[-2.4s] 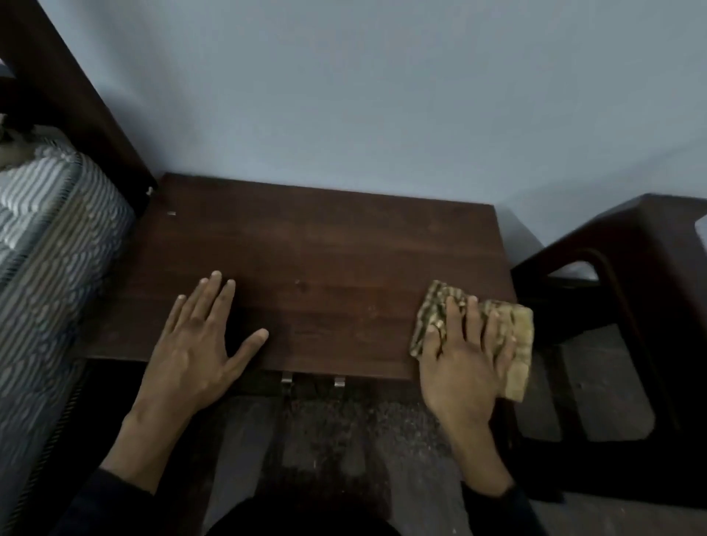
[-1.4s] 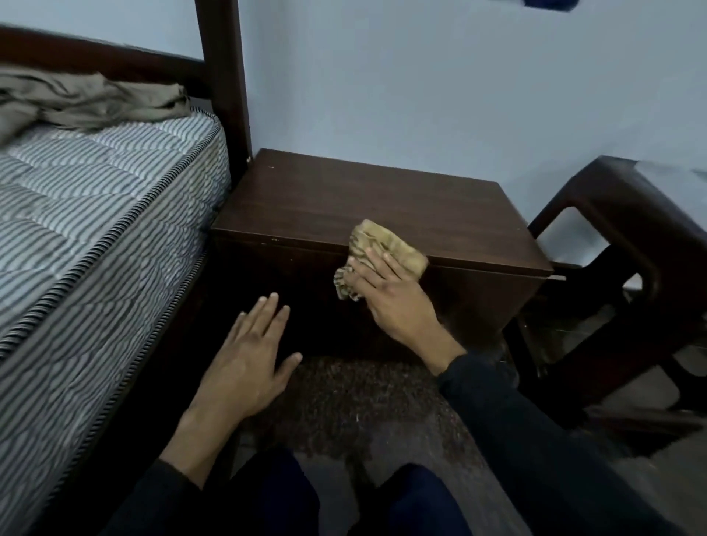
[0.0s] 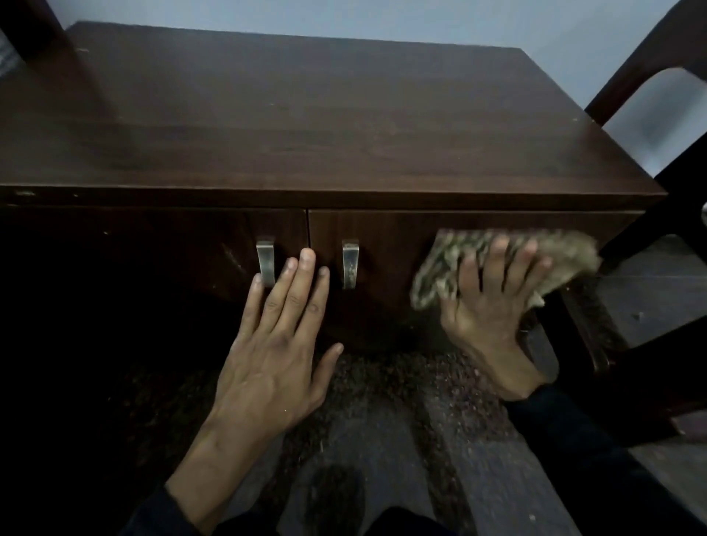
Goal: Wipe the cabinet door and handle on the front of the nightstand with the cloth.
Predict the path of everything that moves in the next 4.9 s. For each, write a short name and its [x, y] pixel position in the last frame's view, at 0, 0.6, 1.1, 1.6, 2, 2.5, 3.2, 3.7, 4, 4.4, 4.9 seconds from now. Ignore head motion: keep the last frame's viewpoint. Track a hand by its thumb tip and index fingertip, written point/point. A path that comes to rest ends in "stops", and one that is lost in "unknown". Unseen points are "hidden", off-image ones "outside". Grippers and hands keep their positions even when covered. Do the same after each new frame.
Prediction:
striped olive and beige cloth: [499, 263] [405, 284] [342, 252] [352, 249] [397, 306] [357, 316] [362, 320] [383, 325] [378, 271] [368, 304] [328, 284]
left hand: [334, 336]/[315, 266] [318, 357]/[306, 314] [249, 322]/[238, 284] [247, 331]/[241, 295] [249, 330]/[241, 295] [282, 322]/[269, 280] [278, 322]/[270, 277] [280, 327]/[270, 277] [278, 325]/[267, 271] [283, 316]/[242, 246] [267, 312]/[238, 245]
right hand: [437, 277]/[456, 237] [406, 308]/[415, 265] [346, 267]/[349, 230] [347, 249]/[348, 204] [383, 312]/[368, 283] [371, 294]/[365, 256] [386, 305]/[359, 267] [422, 311]/[401, 283] [388, 280]/[366, 249] [373, 300]/[345, 289] [353, 290]/[335, 265]

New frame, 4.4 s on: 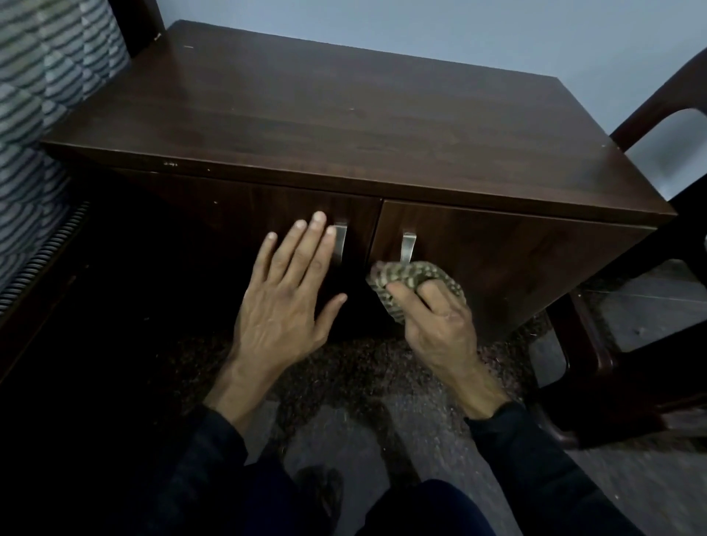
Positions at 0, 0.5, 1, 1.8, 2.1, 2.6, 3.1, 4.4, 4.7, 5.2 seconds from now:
striped olive and beige cloth: [415, 285] [383, 265] [419, 269] [389, 252] [387, 247] [385, 258] [379, 282] [405, 297] [411, 310] [435, 321]
left hand: [342, 289]/[319, 225] [328, 284]/[316, 224] [324, 286]/[317, 223] [322, 290]/[319, 224] [312, 290]/[319, 223] [306, 293]/[317, 222] [316, 292]/[319, 222] stops
right hand: [419, 283]/[397, 270] [403, 273]/[392, 249] [438, 281]/[442, 241] [390, 258]/[374, 250] [394, 252]/[381, 250] [412, 273]/[411, 261] [390, 270]/[391, 263] [436, 300]/[438, 283] [435, 284]/[427, 267] [419, 281]/[399, 265]

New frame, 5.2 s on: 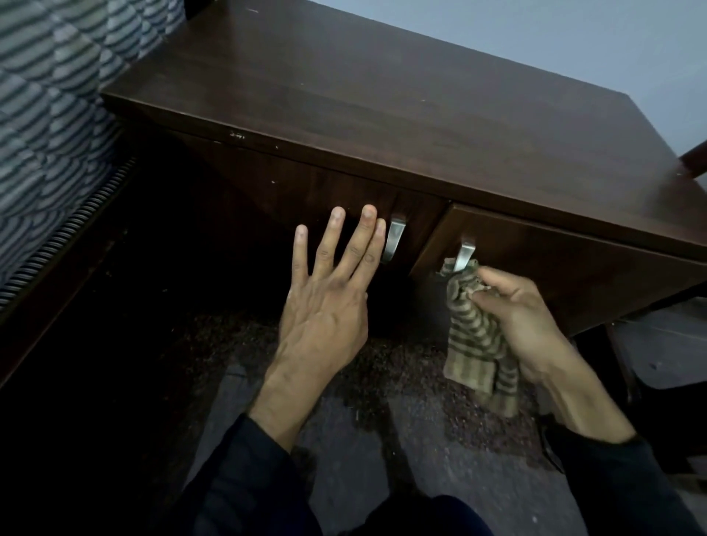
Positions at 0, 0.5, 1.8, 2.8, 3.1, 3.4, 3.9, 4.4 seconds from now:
striped olive and beige cloth: [479, 335] [465, 311] [487, 287] [444, 291] [442, 281] [447, 260] [376, 227] [379, 261]
left hand: [357, 290]/[375, 217] [356, 290]/[375, 218] [363, 298]/[376, 220] [357, 292]/[373, 220] [348, 291]/[375, 220] [341, 300]/[376, 222] [260, 297]/[281, 205] [257, 289]/[274, 204]
right hand: [466, 291]/[448, 272] [492, 313]/[482, 283] [491, 290]/[495, 253] [457, 277]/[470, 275] [447, 288]/[456, 284] [451, 275]/[453, 278] [400, 247]/[391, 224] [412, 245]/[405, 232]

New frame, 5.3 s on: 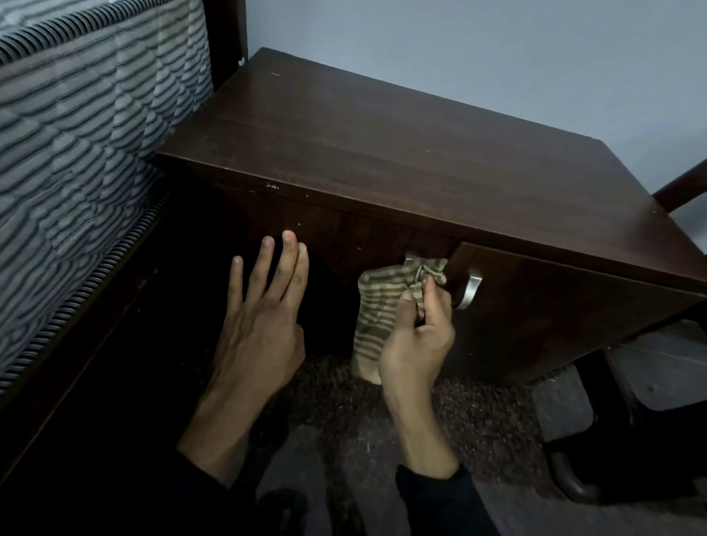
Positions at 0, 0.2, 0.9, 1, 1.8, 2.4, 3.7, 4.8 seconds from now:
striped olive and beige cloth: [389, 307] [391, 308] [420, 323] [404, 282] [388, 315] [376, 347] [411, 280] [368, 285]
left hand: [282, 326]/[298, 245] [287, 328]/[298, 246] [283, 330]/[298, 246] [283, 331]/[298, 247] [286, 327]/[299, 246] [296, 328]/[319, 248] [291, 319]/[315, 245] [297, 326]/[317, 249]
right hand: [412, 296]/[423, 273] [409, 308]/[398, 286] [443, 314]/[434, 267] [429, 302]/[414, 257] [406, 317]/[398, 282] [407, 304]/[403, 272] [425, 312]/[412, 265] [379, 272]/[382, 251]

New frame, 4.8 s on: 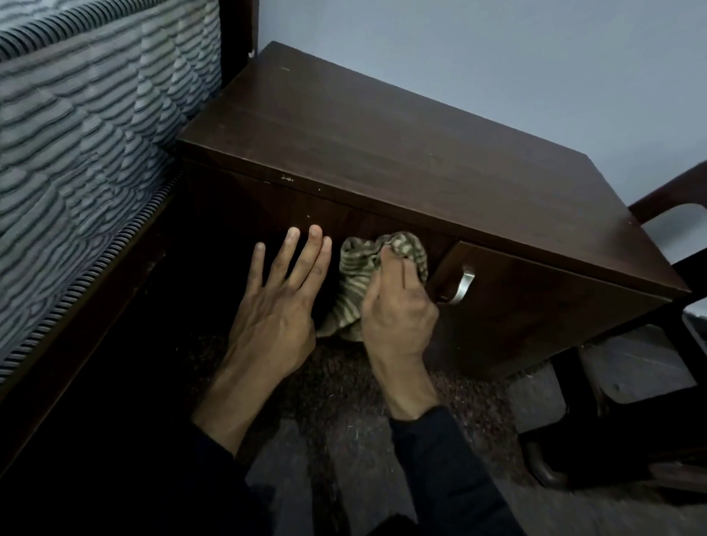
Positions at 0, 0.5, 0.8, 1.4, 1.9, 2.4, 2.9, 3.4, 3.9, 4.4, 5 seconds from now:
striped olive and beige cloth: [369, 276] [388, 283] [367, 315] [364, 237] [349, 251] [388, 338] [476, 306] [513, 303] [560, 316] [489, 242] [452, 354]
left hand: [299, 313]/[322, 240] [293, 319]/[320, 242] [293, 318]/[323, 242] [206, 268]/[228, 230] [221, 299]/[234, 283] [261, 320]/[271, 317] [420, 329]/[422, 315] [433, 315]/[437, 298] [420, 316]/[433, 293] [371, 280]/[374, 246] [368, 327]/[381, 292]
right hand: [380, 265]/[384, 245] [414, 279]/[414, 261] [383, 321]/[388, 306] [325, 226]/[362, 195] [298, 250]/[300, 213] [362, 312]/[349, 288] [448, 316]/[450, 293] [469, 304]/[500, 273] [522, 312]/[543, 287] [480, 241]/[478, 209] [437, 363]/[421, 350]

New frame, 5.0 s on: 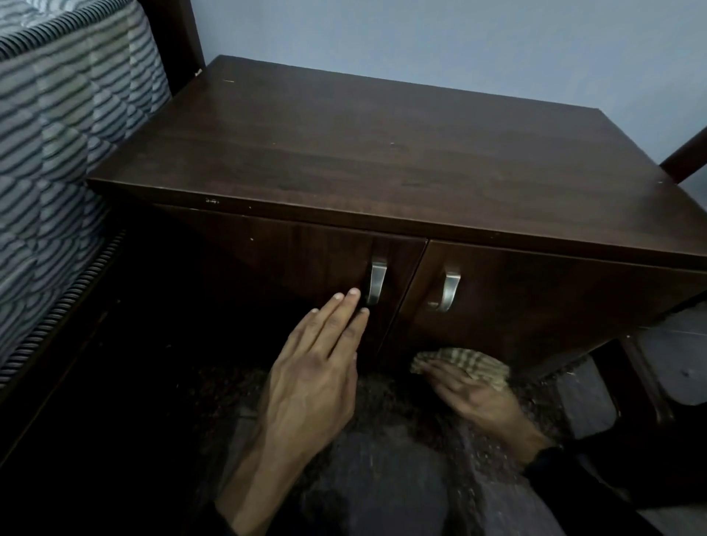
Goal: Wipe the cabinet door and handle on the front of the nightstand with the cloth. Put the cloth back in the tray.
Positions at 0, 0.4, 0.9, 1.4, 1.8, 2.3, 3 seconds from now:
striped olive and beige cloth: [464, 364] [524, 404] [634, 456] outside outside outside outside
left hand: [348, 351]/[359, 309] [385, 393]/[392, 337] [508, 400]/[468, 245] outside outside unknown
right hand: [447, 377]/[429, 362] [567, 417]/[537, 379] outside outside outside unknown

